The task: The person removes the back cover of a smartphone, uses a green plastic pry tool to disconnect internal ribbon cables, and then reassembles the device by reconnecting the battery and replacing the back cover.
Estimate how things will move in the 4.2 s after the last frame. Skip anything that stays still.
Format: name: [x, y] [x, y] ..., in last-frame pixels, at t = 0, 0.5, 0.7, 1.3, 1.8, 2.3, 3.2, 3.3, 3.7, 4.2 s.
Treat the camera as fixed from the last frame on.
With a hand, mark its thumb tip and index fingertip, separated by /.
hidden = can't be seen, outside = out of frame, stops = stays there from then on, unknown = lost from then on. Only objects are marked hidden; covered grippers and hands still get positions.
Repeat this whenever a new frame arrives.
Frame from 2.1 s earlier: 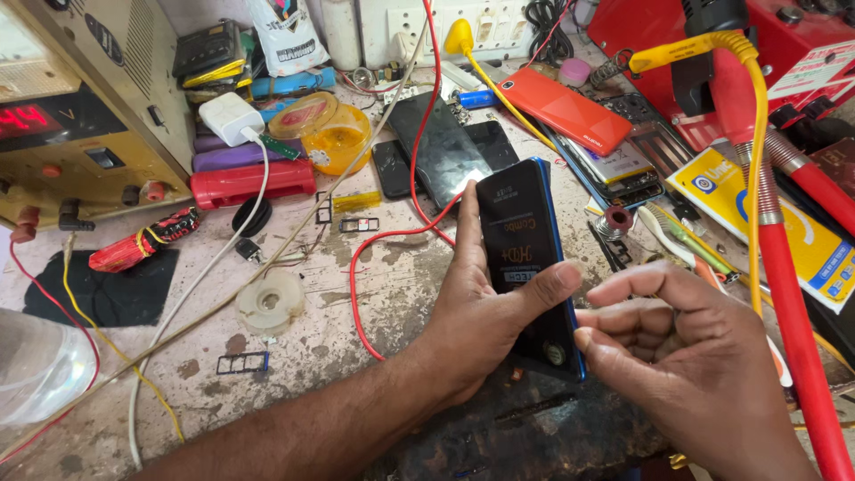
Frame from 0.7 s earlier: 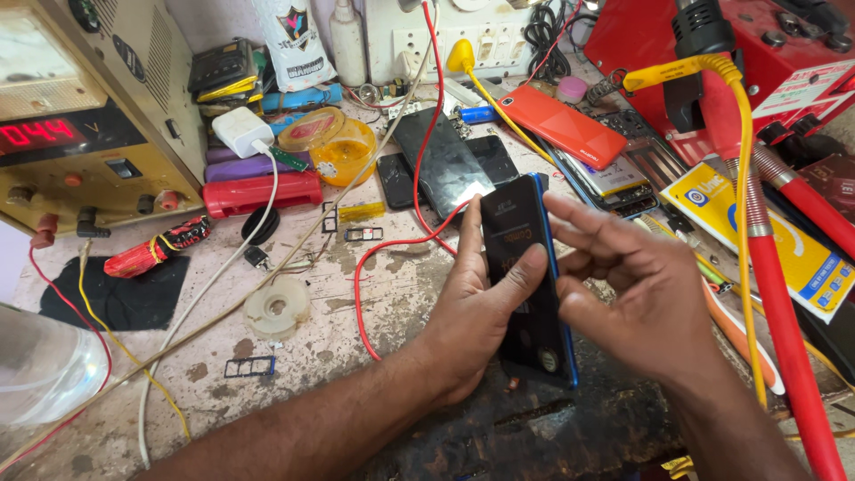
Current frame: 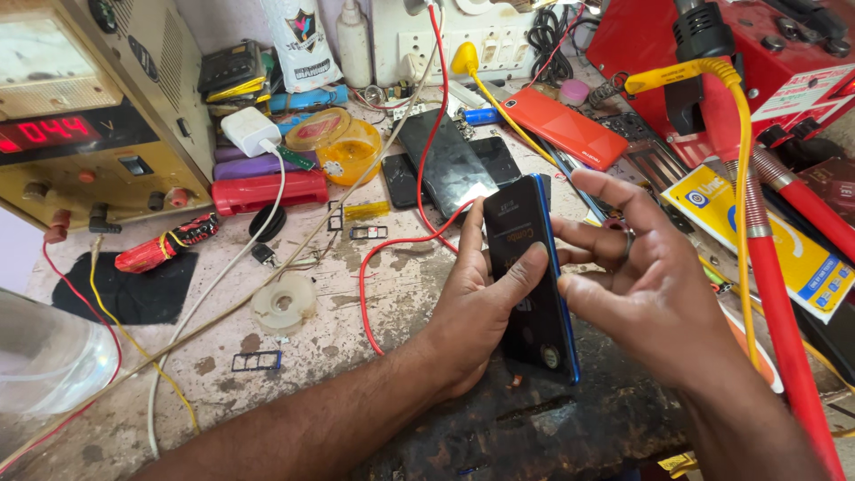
smartphone with black screen: [529, 281] [533, 287] [534, 289] [534, 293] [541, 294] [570, 267] [594, 294] [593, 295] [594, 295] [605, 302]
blue phone back cover: [558, 281] [559, 287] [559, 288] [560, 293] [569, 293] [613, 283] [634, 265] [633, 266] [634, 260] [672, 304]
left hand: [535, 252]/[490, 197] [547, 295]/[501, 192] [552, 309]/[505, 194] [563, 315]/[500, 198] [577, 314]/[491, 202] [591, 352]/[520, 167] [569, 357]/[574, 196] [567, 358]/[572, 197] [573, 355]/[565, 183] [574, 356]/[583, 183]
right hand: [564, 281]/[576, 183] [562, 277]/[566, 178] [569, 286]/[550, 177] [562, 256]/[540, 181] [564, 186]/[547, 177] [649, 240]/[640, 209] [690, 309]/[682, 295] [695, 310]/[685, 301] [670, 265]/[629, 191] [645, 240]/[616, 228]

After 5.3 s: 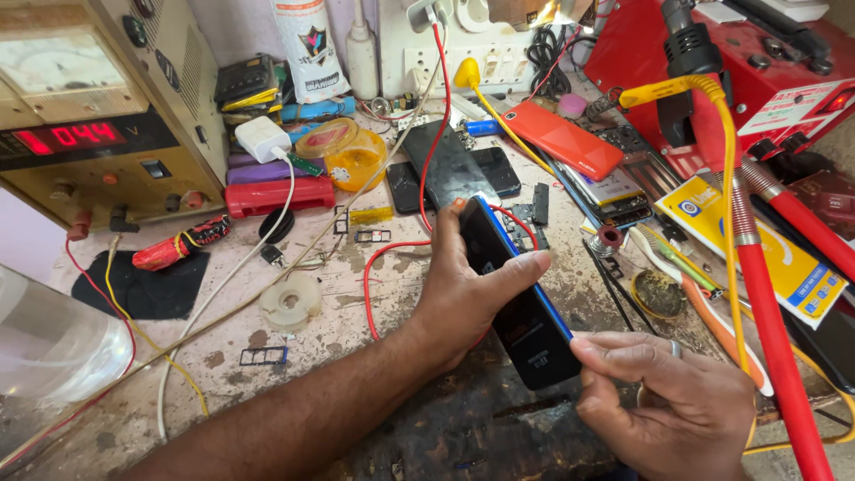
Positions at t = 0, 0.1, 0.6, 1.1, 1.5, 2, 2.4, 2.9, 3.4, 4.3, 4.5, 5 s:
smartphone with black screen: [518, 297] [517, 294] [518, 299] [516, 300] [510, 297] [515, 304] [512, 300] [508, 290] [524, 306] [500, 279] [504, 286] [507, 284]
blue phone back cover: [532, 283] [531, 283] [536, 292] [535, 292] [529, 290] [539, 299] [534, 295] [531, 286] [548, 304] [513, 262] [520, 263] [522, 258]
left hand: [543, 260]/[496, 209] [548, 262]/[497, 205] [551, 282]/[496, 211] [550, 283]/[495, 214] [544, 280]/[491, 209] [552, 288]/[501, 218] [552, 290]/[490, 197] [531, 256]/[491, 199] [530, 281]/[508, 210] [486, 216]/[475, 188] [493, 219]/[478, 197] [488, 212]/[476, 203]
right hand: [590, 371]/[590, 345] [585, 374]/[585, 349] [586, 391]/[582, 372] [587, 392]/[581, 364] [581, 391]/[577, 373] [582, 381]/[588, 369] [572, 368]/[580, 349] [551, 313]/[564, 294] [532, 245]/[519, 186] [562, 356]/[575, 312] [566, 344]/[579, 298] [549, 353]/[569, 284]

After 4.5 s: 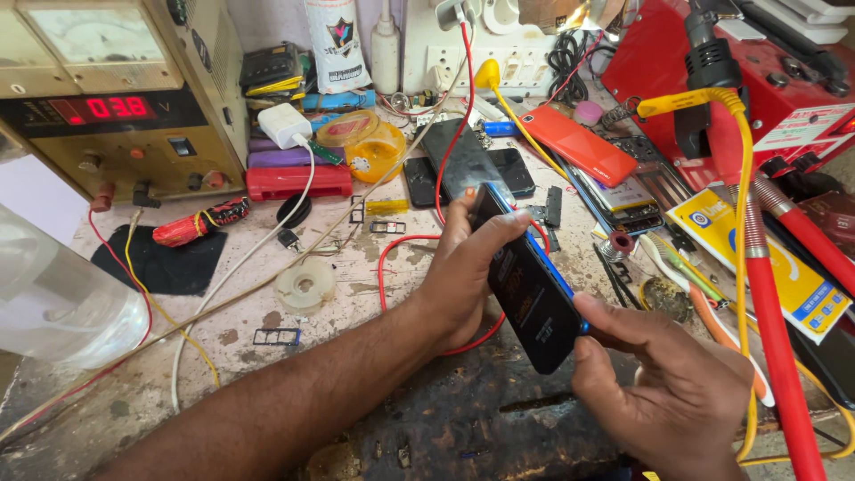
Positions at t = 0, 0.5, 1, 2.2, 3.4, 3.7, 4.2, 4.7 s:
smartphone with black screen: [525, 281] [529, 278] [536, 293] [546, 253] [550, 273] [547, 270] [554, 259] [546, 263]
blue phone back cover: [542, 259] [545, 254] [552, 263] [562, 247] [552, 257] [552, 257] [566, 254] [552, 254]
left hand: [519, 215]/[503, 193] [514, 207]/[499, 199] [525, 218]/[509, 208] [572, 253]/[487, 190] [548, 240]/[502, 210] [552, 246]/[526, 200] [591, 303]/[521, 192] [571, 299]/[515, 203]
right hand: [584, 340]/[601, 296] [568, 347]/[592, 281] [600, 322]/[618, 292] [587, 346]/[630, 302] [573, 350]/[591, 288] [566, 335]/[591, 297] [599, 355]/[624, 290] [589, 361]/[592, 282]

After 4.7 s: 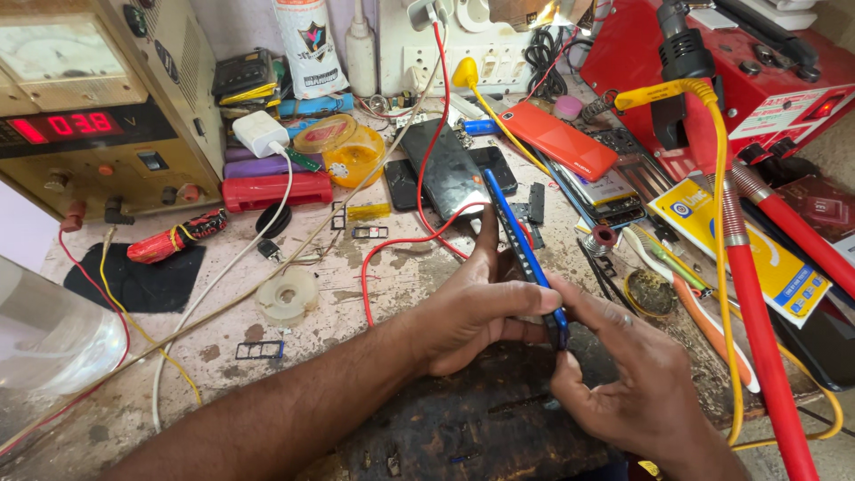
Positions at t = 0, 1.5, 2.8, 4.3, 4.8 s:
smartphone with black screen: [521, 261] [528, 257] [520, 249] [533, 258] [565, 259]
blue phone back cover: [526, 251] [542, 249] [527, 241] [550, 250] [599, 274]
left hand: [546, 296]/[490, 202] [564, 326]/[533, 223] [549, 287]/[545, 236] [580, 340]/[531, 235] [564, 359]/[536, 204]
right hand: [569, 356]/[566, 277] [560, 347]/[586, 279] [579, 333]/[579, 276] [591, 336]/[591, 253] [627, 253]/[634, 184]

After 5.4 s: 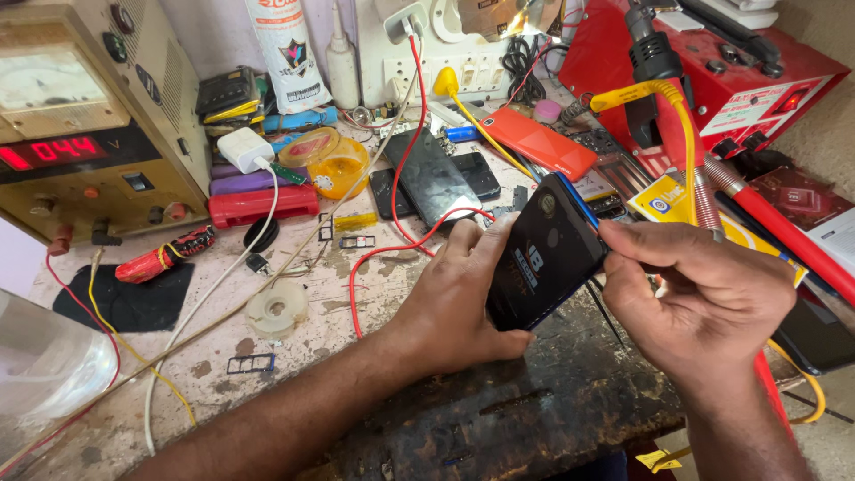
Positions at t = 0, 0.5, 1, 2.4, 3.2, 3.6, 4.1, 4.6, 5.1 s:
smartphone with black screen: [541, 258] [545, 261] [528, 241] [516, 267] [555, 371] [525, 365] [516, 359] [513, 373] [516, 370]
blue phone back cover: [580, 210] [586, 220] [575, 244] [320, 301] stops
green screwdriver-like tool: [653, 265] [653, 265] [653, 265] [653, 265] [653, 265] [649, 260] [685, 244] [619, 334] [610, 292]
left hand: [523, 342]/[507, 212] [523, 340]/[507, 218] [533, 335]/[506, 218] [533, 335]/[543, 300] [550, 380]/[540, 374] [512, 363]/[498, 336] [527, 429]/[467, 316] [507, 437]/[464, 327] [543, 454]/[501, 335]
right hand: [618, 251]/[624, 227] [623, 266]/[616, 227] [579, 233]/[580, 189] [356, 260]/[365, 214] [679, 283]/[677, 273] [665, 287]/[671, 257] [762, 245]/[771, 241] [664, 325]/[704, 325] [640, 312]/[706, 264]

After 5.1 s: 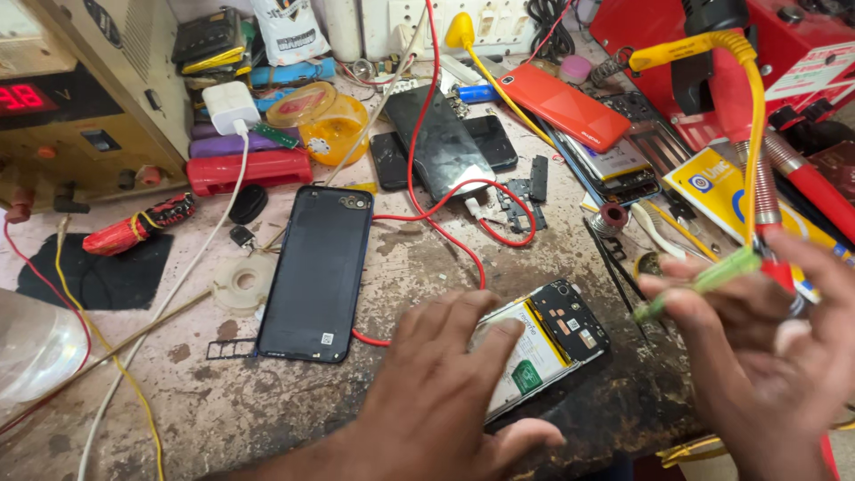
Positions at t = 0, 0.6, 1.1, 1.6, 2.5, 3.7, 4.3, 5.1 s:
smartphone with black screen: [529, 353] [533, 344] [526, 343] [521, 347] [512, 357] stops
green screwdriver-like tool: [701, 282] [580, 235] [560, 241] [561, 259] [563, 259] [573, 249] [577, 253] [595, 283]
left hand: [555, 445]/[513, 314] [533, 412]/[508, 327] [534, 408]/[511, 326] [520, 365]/[509, 338] [523, 327]/[520, 298] [524, 330]/[527, 300] [523, 326]/[526, 298] [524, 326]/[509, 297]
right hand: [675, 292]/[763, 240] [564, 269]/[618, 211] [545, 284]/[590, 218] [547, 287]/[588, 227] [547, 292]/[592, 228] [565, 289]/[621, 213] [568, 281]/[622, 215] [574, 314]/[639, 248]

